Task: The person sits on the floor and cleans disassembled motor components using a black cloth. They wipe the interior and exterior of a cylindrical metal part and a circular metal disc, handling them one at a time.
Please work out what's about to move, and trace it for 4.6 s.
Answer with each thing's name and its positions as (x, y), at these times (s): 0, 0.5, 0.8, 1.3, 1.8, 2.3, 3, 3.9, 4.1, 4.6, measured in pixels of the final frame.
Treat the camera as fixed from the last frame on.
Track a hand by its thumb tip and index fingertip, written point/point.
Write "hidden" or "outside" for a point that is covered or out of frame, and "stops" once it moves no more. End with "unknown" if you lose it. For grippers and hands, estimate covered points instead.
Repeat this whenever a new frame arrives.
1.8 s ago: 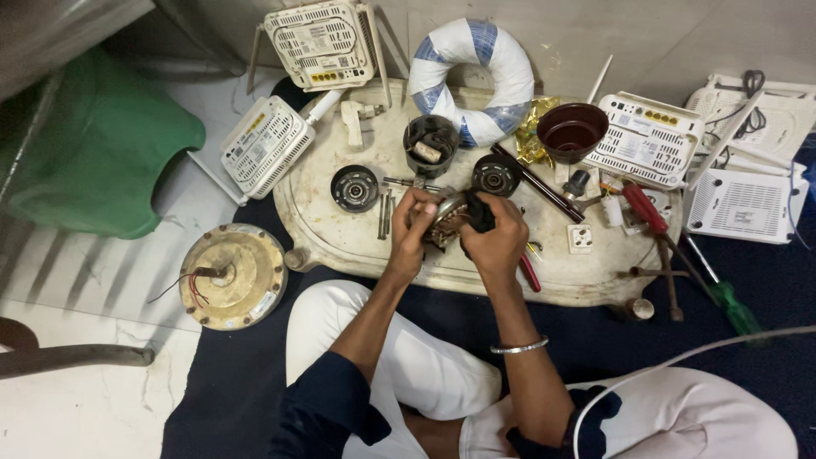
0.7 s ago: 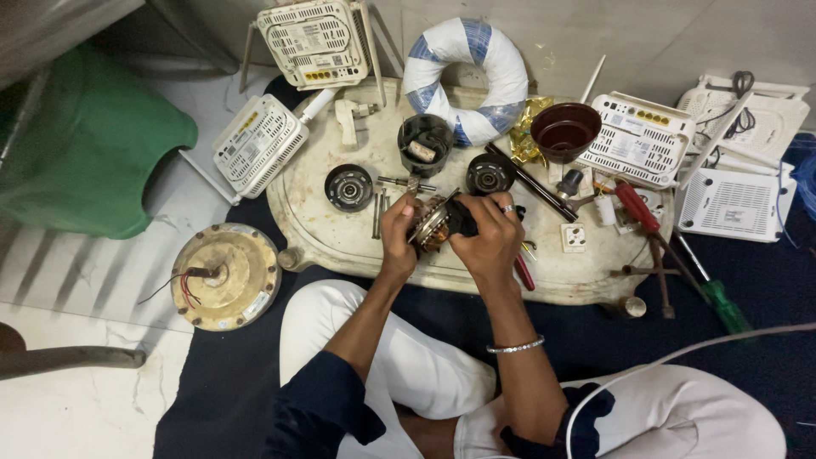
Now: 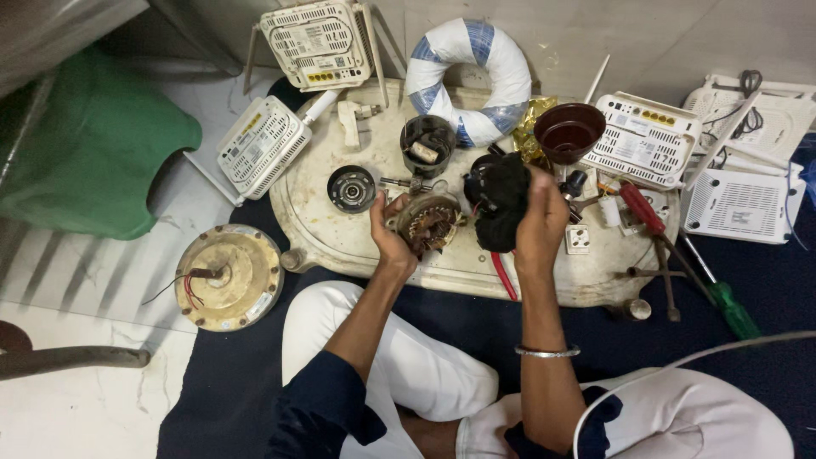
round metal motor stator with copper windings: (428, 224) (437, 239) (438, 238) (439, 235) (443, 236) (441, 235) (424, 224) (409, 210) stops
black cloth: (500, 201) (485, 228) (477, 226) (472, 222) (479, 226) (482, 222) (485, 222) (452, 237) (450, 236) (445, 240)
left hand: (376, 196)/(411, 202) (392, 193)/(427, 222) (398, 194)/(432, 209) (400, 192)/(438, 211) (407, 193)/(439, 210) (403, 188)/(442, 211) (381, 185)/(423, 203) (363, 198)/(403, 194) stops
right hand: (539, 179)/(520, 169) (467, 219)/(467, 194) (462, 217)/(469, 203) (462, 202)/(470, 195) (474, 214)/(470, 196) (496, 186)/(488, 185) (509, 190)/(500, 178) (445, 229)/(453, 193) (450, 217)/(453, 198) (453, 208)/(455, 203)

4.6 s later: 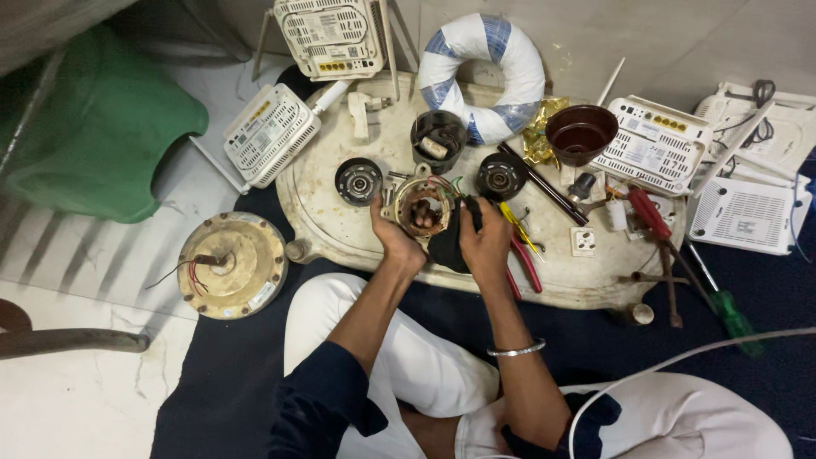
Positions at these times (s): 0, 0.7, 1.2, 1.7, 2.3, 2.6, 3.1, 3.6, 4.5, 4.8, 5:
round metal motor stator with copper windings: (423, 207) (422, 207) (439, 197) (454, 219) (451, 222) (449, 222) (445, 219) (429, 210) (454, 204) (457, 202) (449, 201)
black cloth: (455, 238) (455, 238) (471, 225) (488, 220) (484, 222) (483, 220) (479, 224) (467, 240) (488, 230) stops
left hand: (376, 194)/(419, 193) (376, 197)/(414, 193) (395, 185)/(433, 181) (432, 195)/(452, 202) (434, 194)/(450, 200) (432, 193)/(448, 196) (426, 193)/(440, 196) (398, 190)/(419, 182) (419, 194)/(447, 188) (426, 198)/(447, 195) (414, 191)/(438, 186)
right hand: (464, 207)/(466, 202) (463, 212)/(460, 204) (482, 209)/(484, 186) (491, 206)/(496, 191) (483, 205)/(486, 190) (480, 207)/(483, 191) (480, 209)/(482, 190) (464, 224)/(466, 207) (495, 203)/(499, 192) (495, 200)/(497, 187) (492, 203)/(496, 183)

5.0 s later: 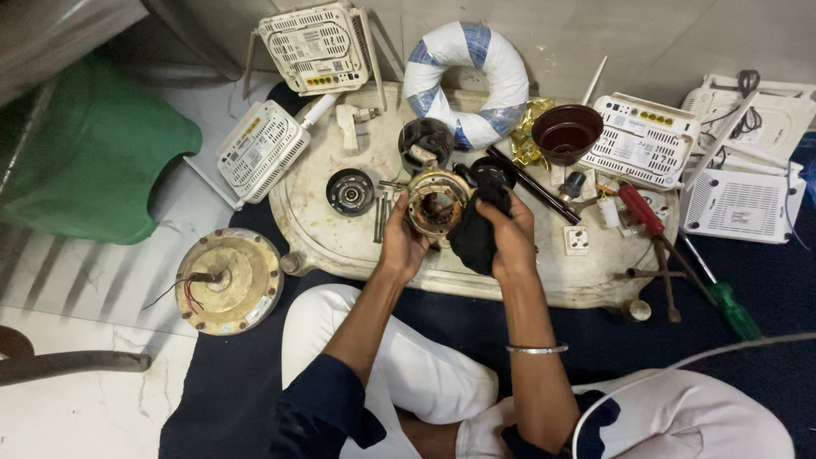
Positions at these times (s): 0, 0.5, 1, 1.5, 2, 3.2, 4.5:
black cloth: (478, 227) (466, 233) (478, 227) (463, 227) (455, 218) (460, 222) (459, 238)
left hand: (402, 195)/(426, 190) (396, 191)/(425, 183) (420, 192)/(442, 199) (390, 187)/(413, 184) (399, 188)/(423, 191) (432, 208)/(435, 198) (418, 201)/(423, 187)
right hand: (479, 204)/(481, 184) (473, 202)/(469, 196) (478, 205)/(481, 187) (462, 212)/(468, 189) (451, 210)/(460, 188) (443, 214)/(460, 185) (475, 201)/(474, 190)

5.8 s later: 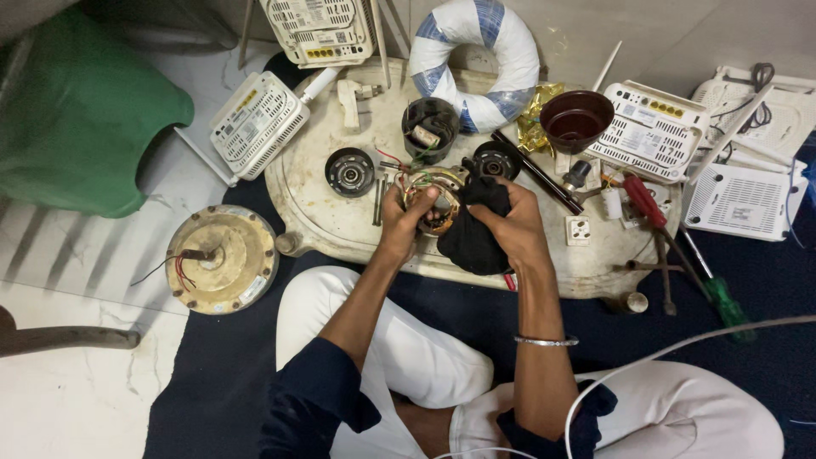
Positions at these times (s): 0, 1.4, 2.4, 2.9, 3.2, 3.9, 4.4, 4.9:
round metal motor stator with copper windings: (433, 199) (433, 198) (450, 200) (453, 180) (432, 172) (431, 184) (439, 189) (436, 190)
left hand: (433, 190)/(429, 183) (422, 186)/(422, 177) (461, 205)/(439, 183) (454, 203)/(440, 175) (427, 188)/(411, 172) (426, 182)/(410, 160) (440, 188)/(432, 176) (439, 188)/(430, 174)
right hand: (468, 209)/(468, 192) (476, 208)/(475, 192) (483, 196)/(484, 185) (494, 186)/(493, 174) (510, 181)/(508, 162) (465, 203)/(472, 175) (477, 194)/(481, 181) (478, 192)/(481, 177)

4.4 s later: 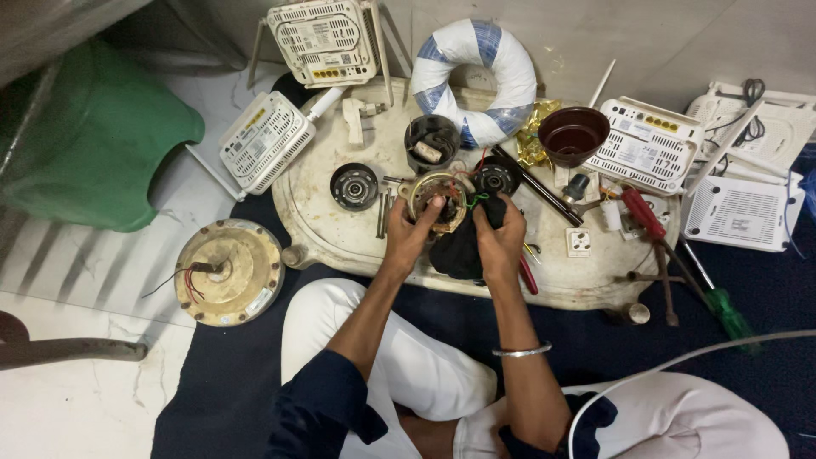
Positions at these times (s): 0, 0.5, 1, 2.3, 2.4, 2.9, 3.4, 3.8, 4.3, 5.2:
round metal motor stator with copper windings: (437, 201) (435, 203) (436, 201) (440, 217) (442, 217) (444, 215) (444, 203) (446, 203) (450, 215) (447, 215)
black cloth: (464, 241) (462, 240) (468, 229) (486, 241) (488, 242) (491, 242) (481, 239) (487, 236) (497, 221) (496, 236)
left hand: (439, 201)/(431, 188) (438, 200)/(429, 187) (434, 200)/(429, 184) (457, 224)/(441, 196) (455, 221)/(440, 193) (451, 221)/(433, 188) (434, 201)/(429, 177) (446, 207)/(444, 180) (460, 223)/(461, 194) (453, 217)/(447, 192)
right hand: (475, 206)/(478, 194) (476, 204)/(479, 189) (493, 194)/(488, 184) (469, 218)/(474, 207) (470, 218)/(475, 206) (472, 220)/(479, 200) (483, 201)/(483, 195) (479, 205)/(482, 197) (479, 209)/(489, 189) (479, 217)/(477, 191)

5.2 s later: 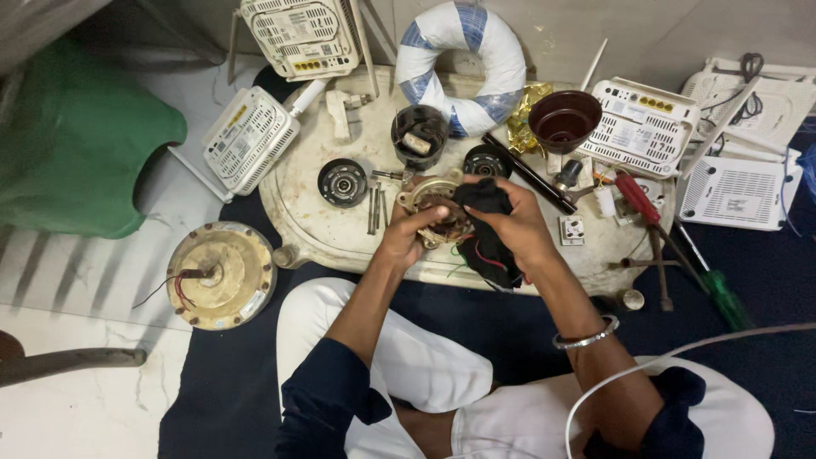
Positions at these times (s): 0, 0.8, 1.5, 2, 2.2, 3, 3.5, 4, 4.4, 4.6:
round metal motor stator with copper windings: (436, 210) (436, 209) (436, 214) (437, 215) (437, 213) (423, 200) stops
black cloth: (487, 231) (482, 236) (487, 244) (486, 244) (486, 244) (472, 238) stops
left hand: (442, 213)/(436, 187) (439, 210)/(432, 185) (450, 216)/(441, 192) (448, 215)/(439, 193) (448, 215)/(440, 191) (423, 194)/(423, 188) (428, 200)/(426, 181) stops
right hand: (469, 212)/(466, 185) (464, 201)/(466, 195) (466, 205)/(473, 203) (467, 206)/(471, 203) (469, 207)/(470, 206) (458, 209)/(458, 190) (460, 203)/(460, 200) (475, 201)/(468, 198) (459, 211)/(460, 201) (460, 209)/(460, 201)

